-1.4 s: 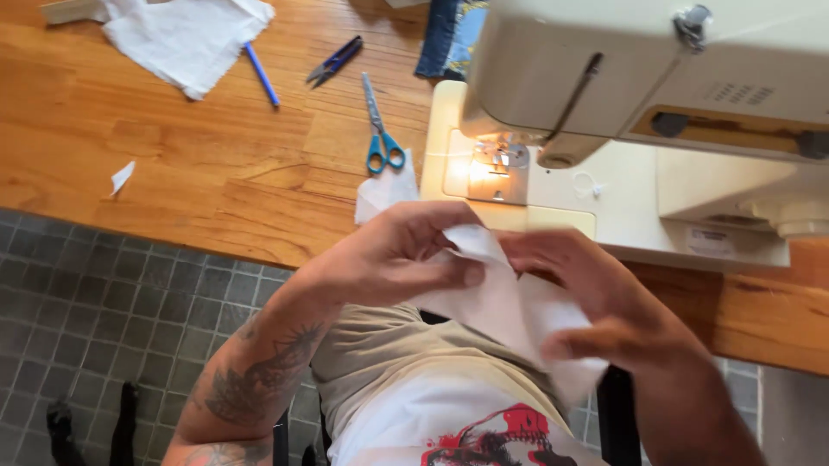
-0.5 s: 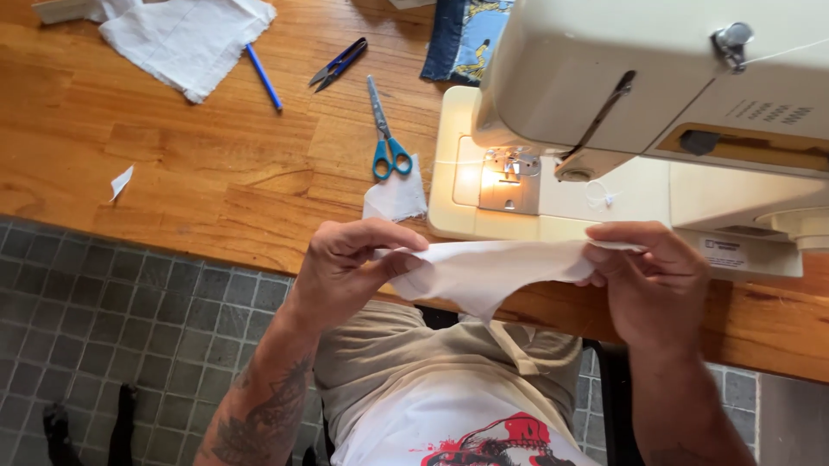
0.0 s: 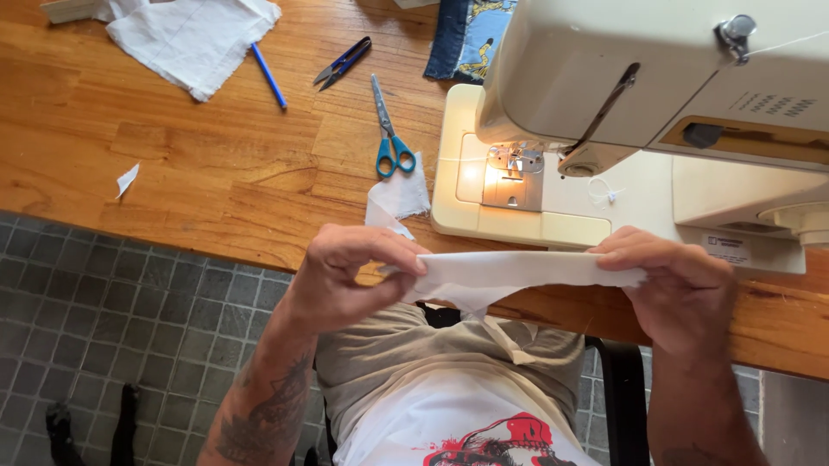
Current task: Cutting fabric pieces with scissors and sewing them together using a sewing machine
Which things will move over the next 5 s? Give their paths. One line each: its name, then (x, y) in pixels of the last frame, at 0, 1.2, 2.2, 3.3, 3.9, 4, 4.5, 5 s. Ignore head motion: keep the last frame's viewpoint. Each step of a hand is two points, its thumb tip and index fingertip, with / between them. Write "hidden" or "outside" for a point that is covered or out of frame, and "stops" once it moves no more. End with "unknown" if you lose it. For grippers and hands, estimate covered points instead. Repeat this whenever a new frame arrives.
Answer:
white fabric piece with a narrow tail: (499, 276) (448, 306) (480, 255) (383, 285) (442, 284) (449, 266) (486, 296) (477, 266)
left hand: (415, 277)/(418, 273) (466, 320)/(470, 279) (397, 266)/(409, 217) (353, 275)/(353, 254) (447, 357)/(473, 337) (427, 351)/(449, 330) (448, 311)/(426, 289) (435, 264)/(423, 220)
right hand: (625, 278)/(607, 264) (491, 303)/(481, 291) (577, 243)/(607, 203) (442, 334)/(446, 298) (476, 298)/(489, 269) (478, 312)/(483, 277) (523, 322)/(514, 263) (548, 286)/(565, 257)

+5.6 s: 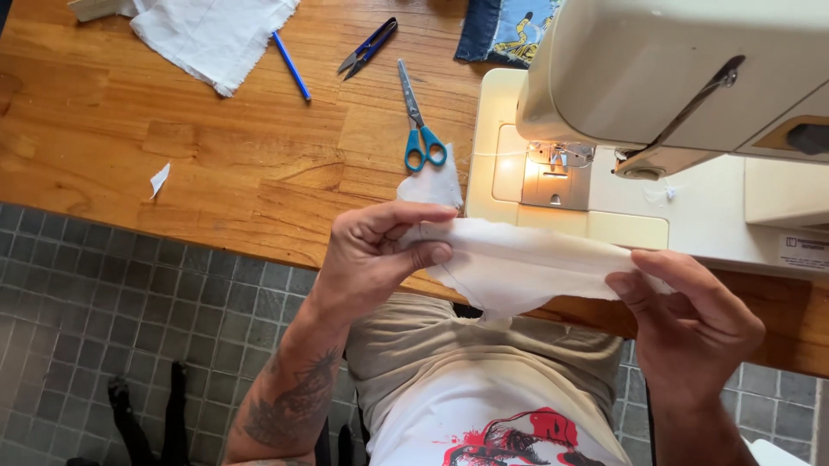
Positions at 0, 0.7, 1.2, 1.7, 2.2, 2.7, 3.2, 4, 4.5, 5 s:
white fabric piece with a narrow tail: (518, 265) (525, 264) (521, 263) (521, 263) (504, 259) (508, 243) stops
left hand: (449, 257)/(448, 216) (438, 249)/(438, 221) (426, 248)/(426, 223) (418, 235)/(417, 215) (445, 209)/(446, 202) (507, 153)/(504, 157) (526, 153)/(495, 159) (534, 146)/(504, 147) (535, 141)/(516, 139) (525, 140)/(514, 142)
right hand: (614, 275)/(644, 258) (621, 280)/(658, 252) (621, 286)/(653, 254) (636, 300)/(655, 262) (631, 285)/(638, 284) (578, 323)/(574, 334) (551, 334)/(553, 346) (547, 329)/(547, 337) (536, 329)/(535, 338) (525, 330)/(533, 338)

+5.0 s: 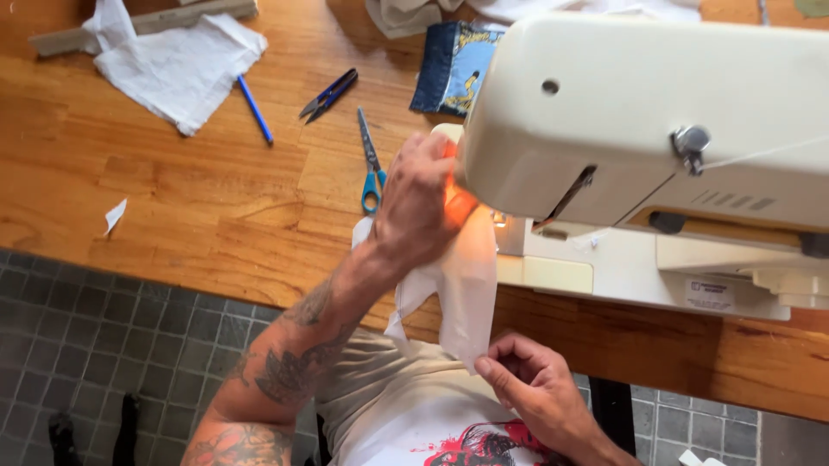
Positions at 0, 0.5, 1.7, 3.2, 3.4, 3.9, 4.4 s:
left hand: (474, 189)/(464, 191) (480, 204)/(471, 199) (487, 228)/(483, 184) (497, 233)/(489, 187) (498, 234)/(489, 185) (501, 240)/(489, 193) (510, 238)/(499, 204)
right hand: (479, 363)/(486, 371) (478, 361)/(487, 371) (437, 357)/(443, 365) (443, 349)/(450, 358) (458, 360)/(469, 372) (484, 361)/(490, 369) (553, 299)/(511, 230)

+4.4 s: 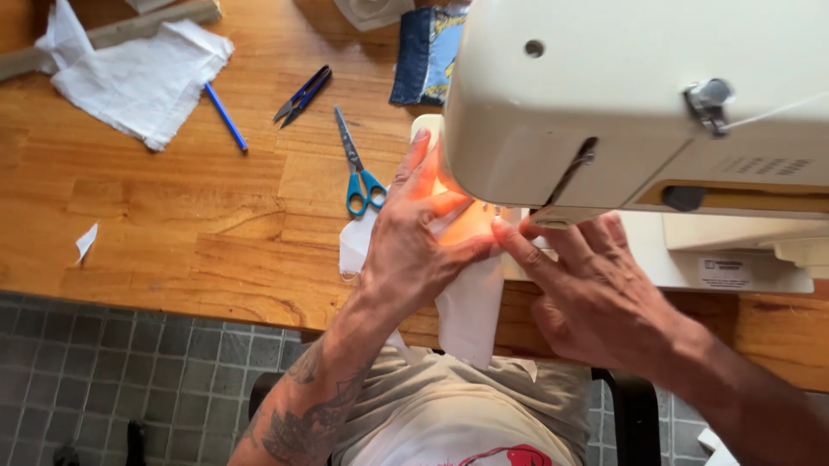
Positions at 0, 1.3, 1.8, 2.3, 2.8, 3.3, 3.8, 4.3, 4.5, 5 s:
dark sewing machine slider knob: (683, 198) (683, 198) (683, 198) (683, 198) (683, 198) (683, 198) (683, 198) (683, 198) (687, 197) (706, 199)
left hand: (501, 238)/(486, 202) (485, 228)/(479, 195) (487, 229)/(467, 219) (484, 230)/(472, 214) (483, 233)/(478, 207) (489, 231)/(484, 199) (485, 230)/(475, 212) (487, 233)/(479, 206) (484, 233)/(480, 203) (486, 233)/(483, 200)
right hand: (553, 298)/(502, 229) (682, 127)/(700, 68) unknown

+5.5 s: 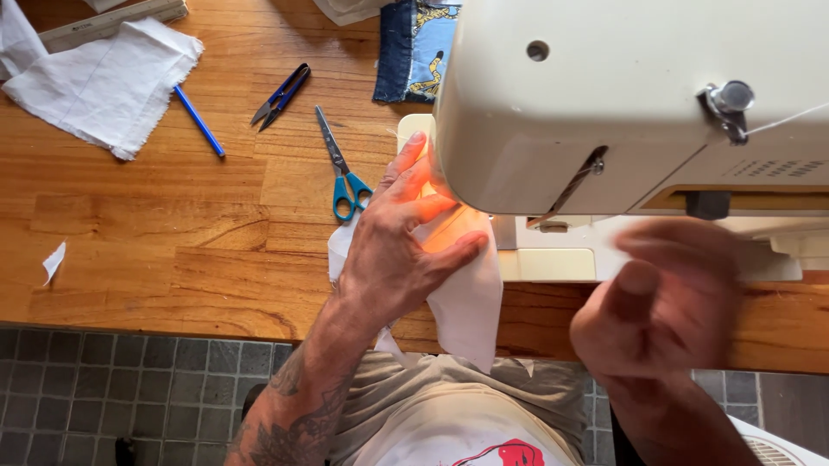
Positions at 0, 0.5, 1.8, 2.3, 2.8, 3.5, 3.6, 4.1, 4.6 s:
white fabric piece with a narrow tail: (466, 291) (469, 292) (466, 290) (463, 290) (469, 306) (466, 308) (462, 312) (447, 312) (450, 297)
left hand: (478, 236)/(473, 207) (483, 237)/(473, 213) (482, 236)/(467, 216) (471, 248)/(462, 216) (473, 254)/(477, 234) (474, 251)/(481, 234) (470, 253)/(480, 234) (472, 256)/(476, 236) (479, 254)/(476, 233)
right hand: (631, 244)/(648, 248) (555, 193)/(596, 222) (534, 234)/(541, 242) (487, 295)/(494, 297) (495, 307)/(484, 316) (491, 310)/(478, 319) (485, 312)/(473, 320) (469, 315)/(459, 324) (490, 288)/(491, 253)

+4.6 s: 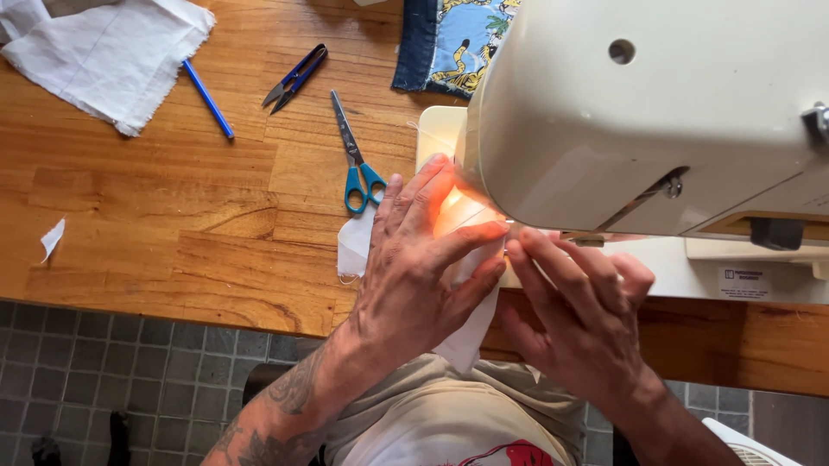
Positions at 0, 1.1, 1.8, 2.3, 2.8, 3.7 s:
white fabric piece with a narrow tail: (469, 298) (451, 277) (466, 286) (468, 289) (460, 265) (413, 261)
left hand: (502, 255)/(501, 233) (420, 273)/(410, 251) (479, 236)/(488, 205) (485, 236)/(489, 200) (521, 296)/(480, 278) (482, 308)/(476, 298)
right hand: (509, 290)/(515, 254) (499, 274)/(503, 246) (491, 280)/(500, 248) (494, 287)/(500, 248) (506, 294)/(502, 248) (515, 271)/(506, 247)

